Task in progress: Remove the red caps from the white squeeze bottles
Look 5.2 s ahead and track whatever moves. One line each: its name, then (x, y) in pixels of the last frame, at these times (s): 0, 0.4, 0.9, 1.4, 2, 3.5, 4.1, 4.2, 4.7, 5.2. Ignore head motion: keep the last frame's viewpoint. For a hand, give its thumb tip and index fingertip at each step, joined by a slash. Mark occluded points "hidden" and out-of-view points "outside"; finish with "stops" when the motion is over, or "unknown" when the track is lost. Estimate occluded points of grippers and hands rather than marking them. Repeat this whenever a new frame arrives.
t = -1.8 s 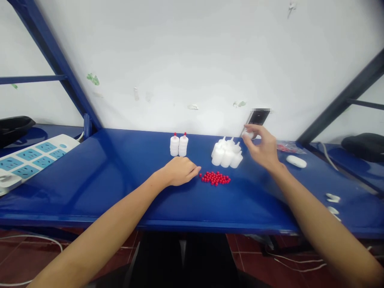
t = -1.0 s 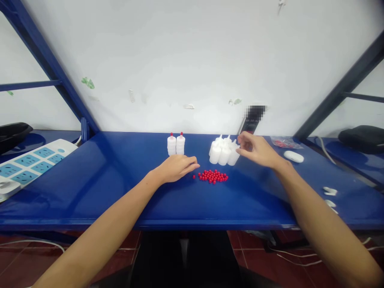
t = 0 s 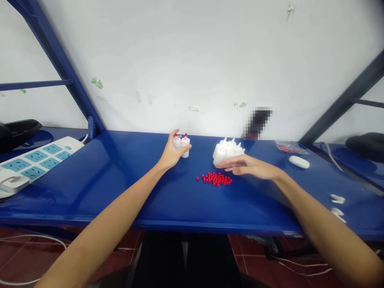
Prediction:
white squeeze bottle: (185, 147) (189, 150) (197, 156) (199, 158) (200, 161) (198, 166) stops
white squeeze bottle: (177, 145) (181, 147) (188, 155) (184, 155) stops
small red cap: (186, 134) (190, 137) (199, 143) (206, 147) (206, 152) hidden hidden hidden hidden hidden
small red cap: (176, 135) (180, 137) (182, 140) (184, 143) stops
left hand: (190, 146)/(180, 131) (191, 150)/(188, 143) (198, 157)/(196, 149) (192, 163)/(189, 148) (204, 162)/(206, 152) (203, 169)/(205, 163) (209, 168)/(206, 169) stops
right hand: (231, 172)/(217, 166) (227, 167)/(215, 157) (207, 156)/(209, 154) (203, 151)/(204, 152) (204, 156)/(205, 157) (219, 153)/(224, 161) (216, 167)/(223, 174) (215, 168)/(221, 175) (214, 167)/(216, 173) (213, 165)/(216, 177)

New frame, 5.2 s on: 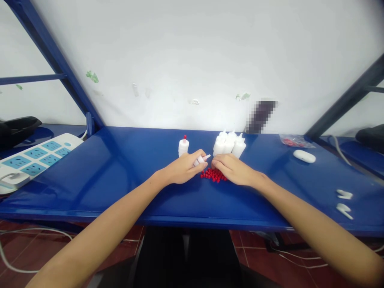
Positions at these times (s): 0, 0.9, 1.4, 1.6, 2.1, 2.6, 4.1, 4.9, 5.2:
right hand: (213, 160)/(217, 172) (216, 161)/(222, 170) (218, 165)/(221, 173) (217, 168)/(218, 172) (216, 167)/(217, 171) (215, 167)/(217, 172) (214, 163)/(217, 165) (220, 169)/(222, 171) (218, 169)/(218, 173)

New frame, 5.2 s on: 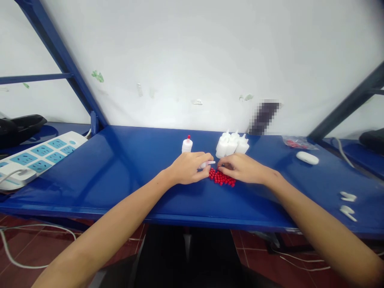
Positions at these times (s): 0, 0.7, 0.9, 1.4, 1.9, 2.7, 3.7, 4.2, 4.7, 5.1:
white squeeze bottle: (205, 165) (205, 166) (208, 165) (207, 165) (207, 164) (204, 165) (212, 160) (211, 162) (210, 163) (209, 165)
small red cap: hidden hidden hidden (209, 162) (217, 160) hidden hidden (212, 160) hidden hidden
left hand: (208, 167)/(210, 165) (212, 170)/(213, 162) (217, 173)/(214, 161) (205, 165)/(206, 167) (215, 170)/(214, 164) (209, 166)/(212, 164) (215, 169)/(217, 151) (209, 164)/(214, 163) (213, 166)/(215, 165) (209, 163)/(220, 158)
right hand: (221, 169)/(220, 173) (217, 168)/(218, 171) (218, 164)/(217, 168) (231, 151)/(234, 156) (216, 165)/(219, 167) (222, 169)/(226, 172) (222, 159)/(224, 163) (232, 150)/(234, 154) (215, 165)/(222, 170) (226, 160)/(233, 168)

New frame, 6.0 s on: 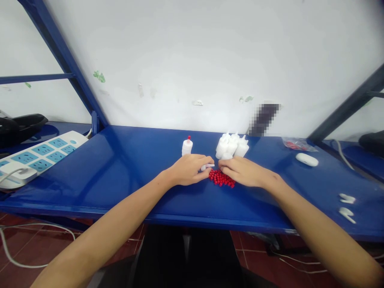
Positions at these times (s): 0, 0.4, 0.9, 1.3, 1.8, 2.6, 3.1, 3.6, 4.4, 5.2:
white squeeze bottle: (205, 168) (205, 168) (204, 166) (204, 167) (204, 166) (206, 165) (201, 161) (208, 162) (216, 167) (221, 162)
left hand: (211, 170)/(212, 169) (211, 170)/(210, 169) (210, 169)/(210, 169) (211, 169)/(210, 169) (210, 168)/(210, 169) (215, 171)/(216, 161) (209, 160)/(211, 154) (217, 171)/(218, 169) (214, 167)/(219, 166) (214, 163)/(209, 169)
right hand: (223, 168)/(225, 175) (224, 168)/(218, 170) (223, 169)/(217, 173) (224, 170)/(220, 174) (228, 170)/(222, 171) (225, 167)/(221, 171) (234, 150)/(235, 154) (236, 148)/(236, 150) (229, 151)/(228, 153) (220, 166)/(214, 160)

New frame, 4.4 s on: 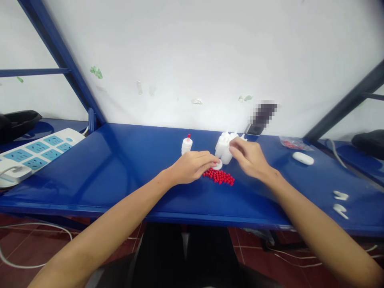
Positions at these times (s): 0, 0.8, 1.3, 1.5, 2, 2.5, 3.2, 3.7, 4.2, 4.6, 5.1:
white squeeze bottle: (215, 165) (221, 160) (245, 139) (243, 145) (241, 147) hidden hidden hidden hidden hidden hidden
left hand: (214, 165)/(219, 164) (213, 161)/(209, 167) (210, 158)/(197, 170) (207, 162)/(198, 169) (208, 164)/(197, 172) (209, 164)/(200, 171) (203, 169)/(204, 170) (205, 169)/(205, 171) (205, 169)/(206, 171) (203, 161)/(206, 162) (193, 146)/(191, 139)
right hand: (228, 150)/(227, 151) (219, 164)/(214, 158) (244, 139)/(241, 131) (240, 140)/(236, 136) (234, 141)/(233, 144) (231, 151)/(229, 157) (222, 164)/(216, 165) (224, 166)/(225, 174) (223, 164)/(223, 172) (212, 161)/(210, 169) (210, 163)/(207, 172)

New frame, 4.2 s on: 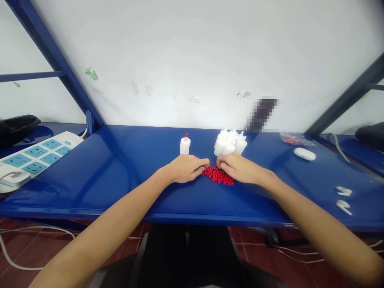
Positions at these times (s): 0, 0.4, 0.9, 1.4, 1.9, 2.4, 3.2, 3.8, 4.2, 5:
white squeeze bottle: (185, 146) (185, 146) (186, 144) (200, 157) (205, 165) (192, 149) (194, 152) (194, 153) (205, 162) (194, 154)
small red cap: (187, 135) (187, 135) (186, 135) (208, 153) (213, 163) hidden hidden hidden hidden hidden
left hand: (204, 168)/(205, 171) (201, 161)/(204, 161) (191, 146)/(189, 139) (202, 162)/(204, 155) (209, 167)/(206, 164) (200, 151)/(197, 146) (200, 154)/(199, 149) (201, 157)/(199, 151) (213, 168)/(210, 155) (203, 154)/(199, 155)
right hand: (222, 163)/(222, 171) (210, 161)/(208, 168) (208, 163)/(206, 171) (208, 162)/(210, 155) (215, 163)/(218, 171) (217, 160)/(217, 164) (221, 166)/(211, 168) (222, 166)/(207, 166) (214, 160)/(213, 162) (236, 159)/(241, 163)

